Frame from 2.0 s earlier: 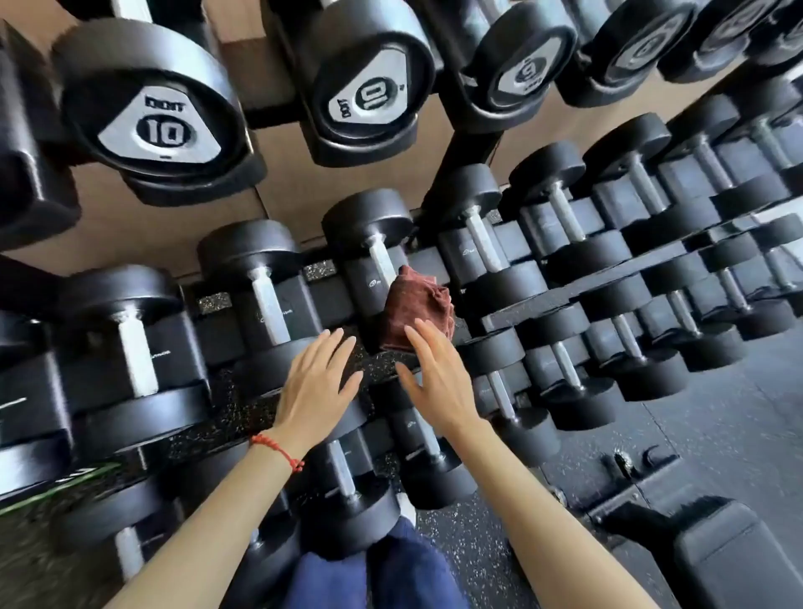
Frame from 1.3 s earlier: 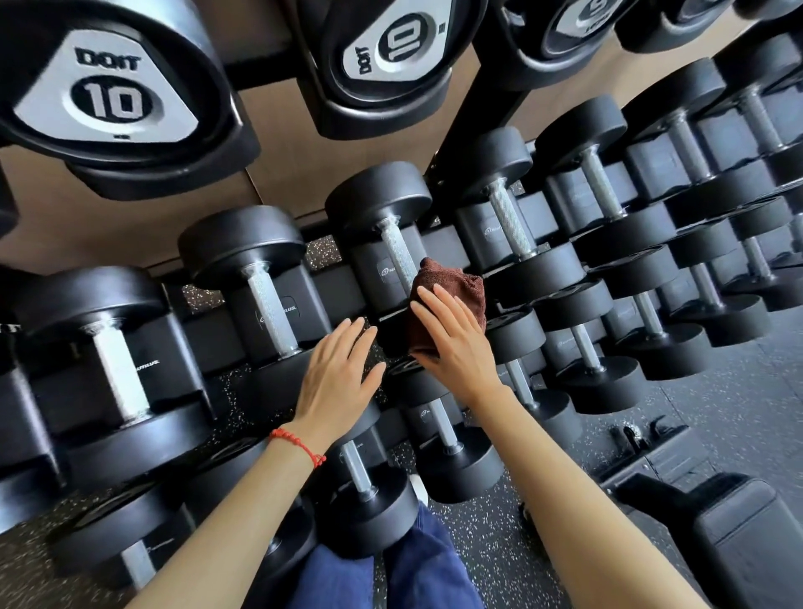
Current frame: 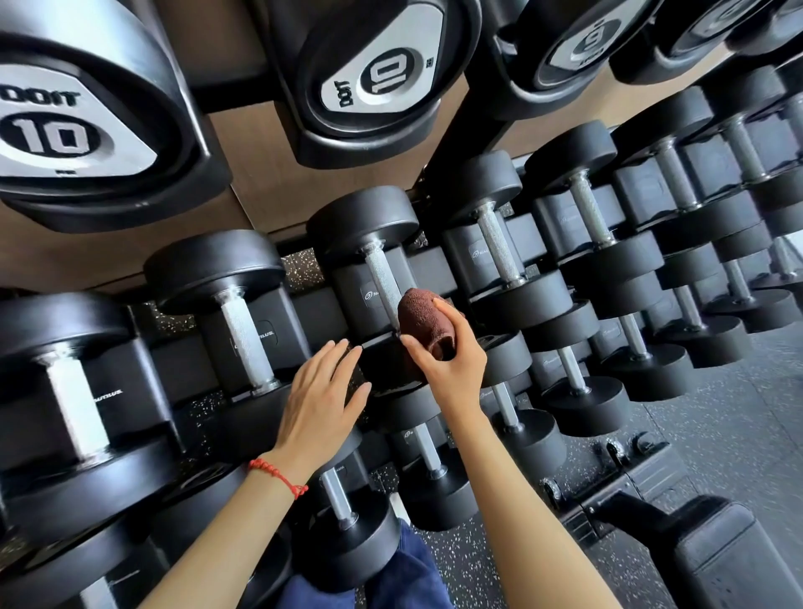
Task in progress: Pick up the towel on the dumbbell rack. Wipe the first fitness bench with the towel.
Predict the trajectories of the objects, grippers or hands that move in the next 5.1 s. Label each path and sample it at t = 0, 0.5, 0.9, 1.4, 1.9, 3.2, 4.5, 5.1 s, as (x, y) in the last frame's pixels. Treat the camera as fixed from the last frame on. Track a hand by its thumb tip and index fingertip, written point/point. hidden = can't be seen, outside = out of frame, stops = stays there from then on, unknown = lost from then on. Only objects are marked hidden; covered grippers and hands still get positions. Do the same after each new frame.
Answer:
brown towel: (427, 321) (427, 324) (438, 351) (515, 459) outside outside (776, 600) (784, 556)
left hand: (361, 384)/(352, 347) (365, 392)/(359, 354) (361, 403)/(359, 361) (435, 468)/(436, 422) outside/(618, 604) outside (712, 548)/(717, 527) (711, 545)/(719, 527)
right hand: (401, 337)/(434, 302) (407, 341)/(433, 301) (425, 364)/(455, 329) (493, 473)/(537, 442) outside outside (729, 576)/(766, 594) (753, 542)/(781, 548)

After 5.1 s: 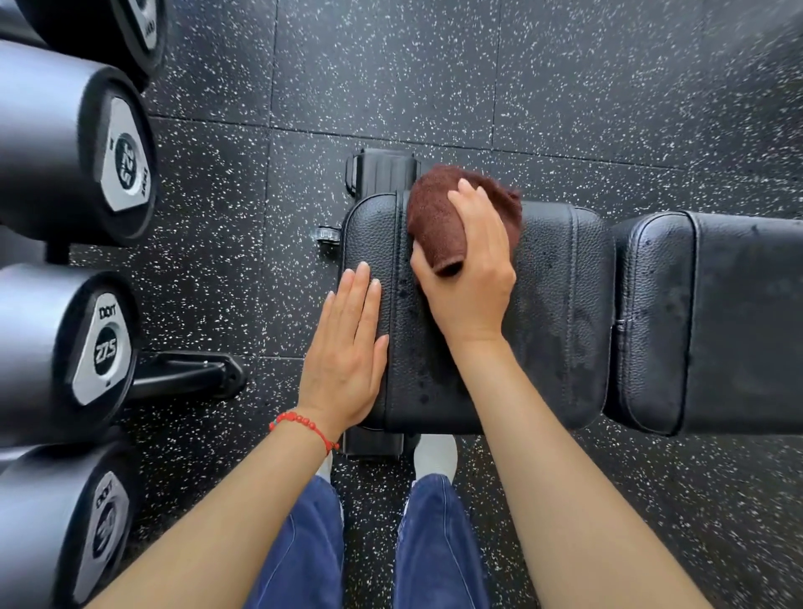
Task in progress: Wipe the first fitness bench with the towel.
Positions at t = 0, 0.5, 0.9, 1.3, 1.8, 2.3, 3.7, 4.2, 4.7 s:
brown towel: (458, 216) (445, 364) (501, 231) (508, 342) (535, 276) (545, 389) (611, 391) (695, 365) (699, 266)
left hand: (380, 326)/(371, 278) (365, 324)/(368, 280) (395, 312)/(388, 265) (409, 303)/(404, 254) (410, 304)/(404, 254) (444, 318)/(438, 269) (477, 346)/(461, 294) (585, 340)/(573, 291) (578, 337)/(573, 288)
right hand: (422, 241)/(455, 196) (415, 387)/(441, 355) (468, 247)/(511, 206) (476, 363)/(508, 333) (509, 259)/(544, 250) (515, 400)/(553, 380) (610, 398)/(636, 371) (670, 373)/(711, 349) (679, 263)/(704, 249)

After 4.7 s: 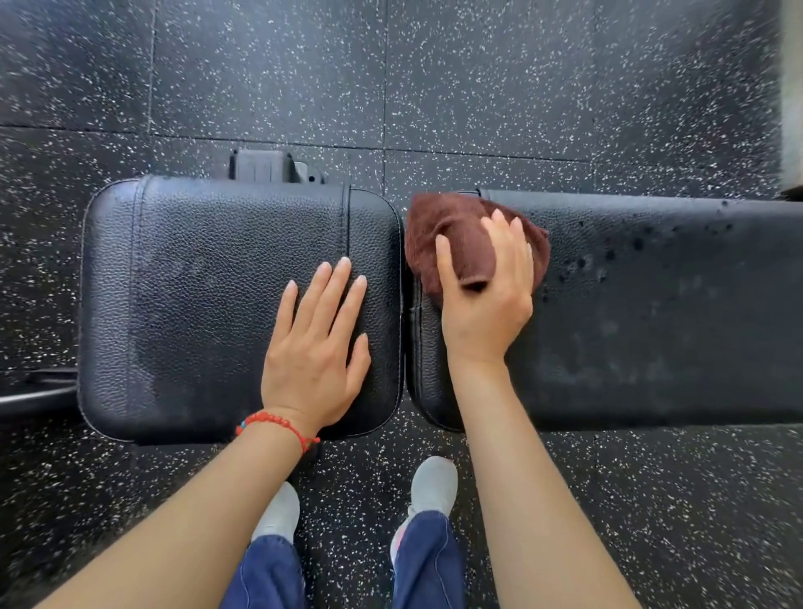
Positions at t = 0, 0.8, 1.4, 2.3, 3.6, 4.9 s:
brown towel: (472, 242) (492, 319) (528, 301) (587, 227) (634, 294) (722, 369)
left hand: (360, 328)/(356, 274) (377, 329)/(370, 278) (405, 320)/(392, 271) (509, 306)/(487, 260) (508, 307)/(490, 256) (599, 314)/(585, 263)
right hand: (444, 239)/(482, 224) (471, 319)/(509, 300) (514, 311)/(546, 286) (577, 228)/(613, 210) (622, 303)/(653, 285) (712, 381)/(735, 359)

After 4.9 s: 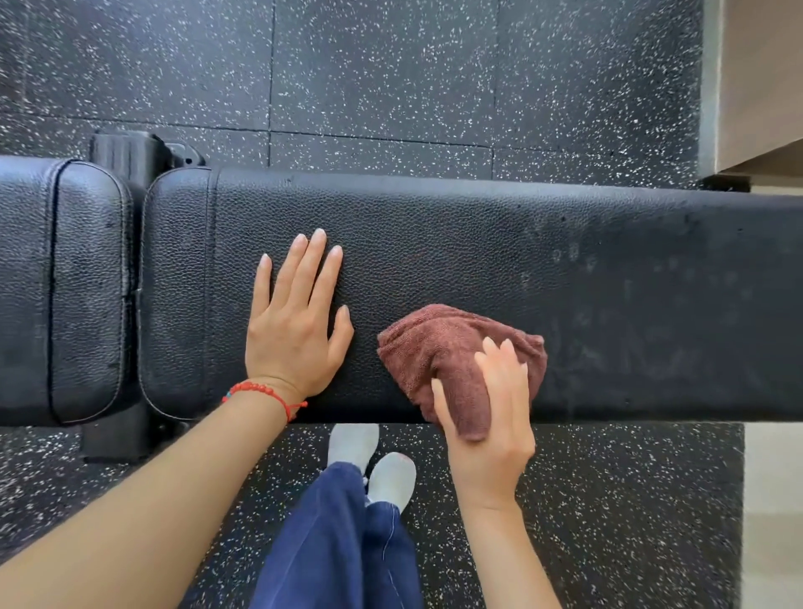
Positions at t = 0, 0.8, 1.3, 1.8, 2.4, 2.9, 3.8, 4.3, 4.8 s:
brown towel: (459, 360) (515, 226) (563, 320) (605, 264) (657, 310) (701, 302) (772, 225) (778, 350) outside
left hand: (342, 299)/(332, 245) (432, 310)/(419, 264) (432, 311)/(418, 262) (450, 306)/(428, 255) (545, 317)/(540, 271) (547, 315)/(538, 269) (626, 309)/(617, 264) (628, 310)/(619, 264) (734, 320)/(719, 273)
right hand: (443, 372)/(478, 350) (503, 232)/(540, 209) (550, 321)/(580, 303) (592, 270)/(628, 250) (647, 309)/(676, 295) (690, 310)/(724, 292) (765, 228)/(797, 212) (771, 355)/(794, 338) outside

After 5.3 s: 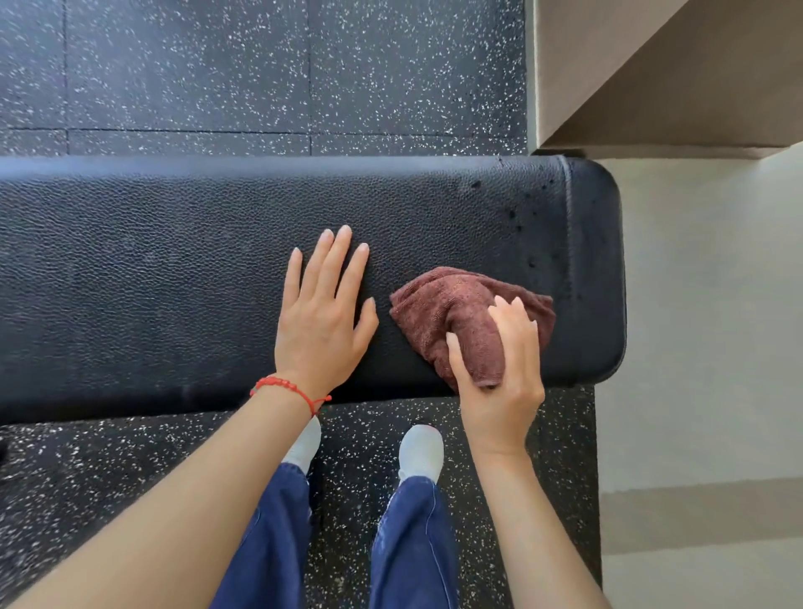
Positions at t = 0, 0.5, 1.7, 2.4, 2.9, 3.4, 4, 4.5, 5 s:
brown towel: (469, 321) (509, 165) (484, 385) (469, 418) (472, 400) (457, 406) (433, 386) (430, 402) (338, 400)
left hand: (365, 293)/(357, 243) (365, 289)/(357, 241) (345, 381)/(341, 333) (325, 416)/(318, 368) (308, 379)/(298, 337) (306, 377)/(305, 337) (306, 380)/(305, 335) (302, 386)/(299, 348) (111, 387)/(114, 345)
right hand: (455, 329)/(489, 308) (501, 164)/(534, 149) (471, 394)/(511, 373) (459, 428)/(505, 403) (457, 406)/(500, 385) (429, 405)/(469, 402) (421, 378)/(438, 401) (420, 398)/(437, 407) (350, 396)/(336, 407)

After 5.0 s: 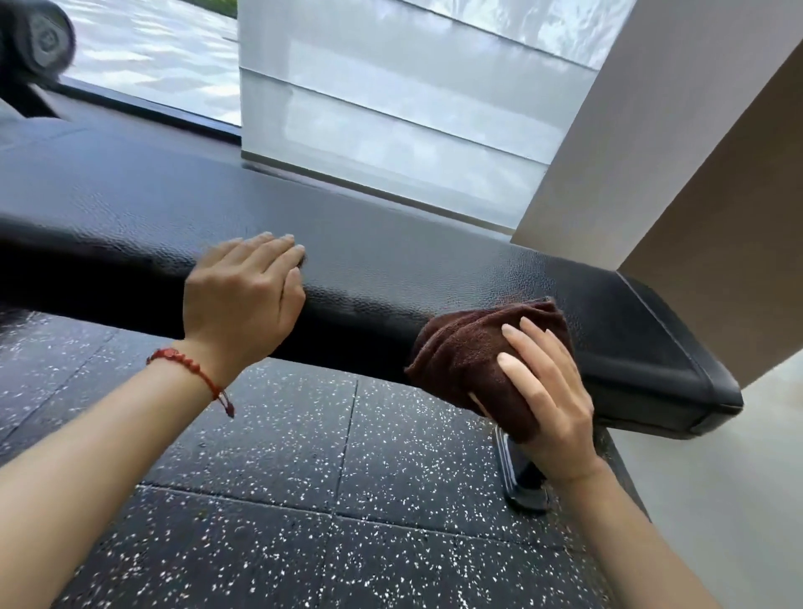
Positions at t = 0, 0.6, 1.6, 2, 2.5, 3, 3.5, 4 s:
brown towel: (487, 360) (399, 337) (356, 331) (251, 291) (218, 280) (36, 234) outside outside
left hand: (295, 260)/(296, 252) (290, 262)/(289, 249) (143, 225)/(157, 211) (141, 228)/(161, 215) outside/(2, 156) outside outside outside
right hand: (490, 376)/(498, 344) (404, 347)/(399, 318) (339, 340)/(369, 317) (233, 298)/(262, 269) (206, 277)/(241, 262) (18, 235)/(56, 218) outside outside

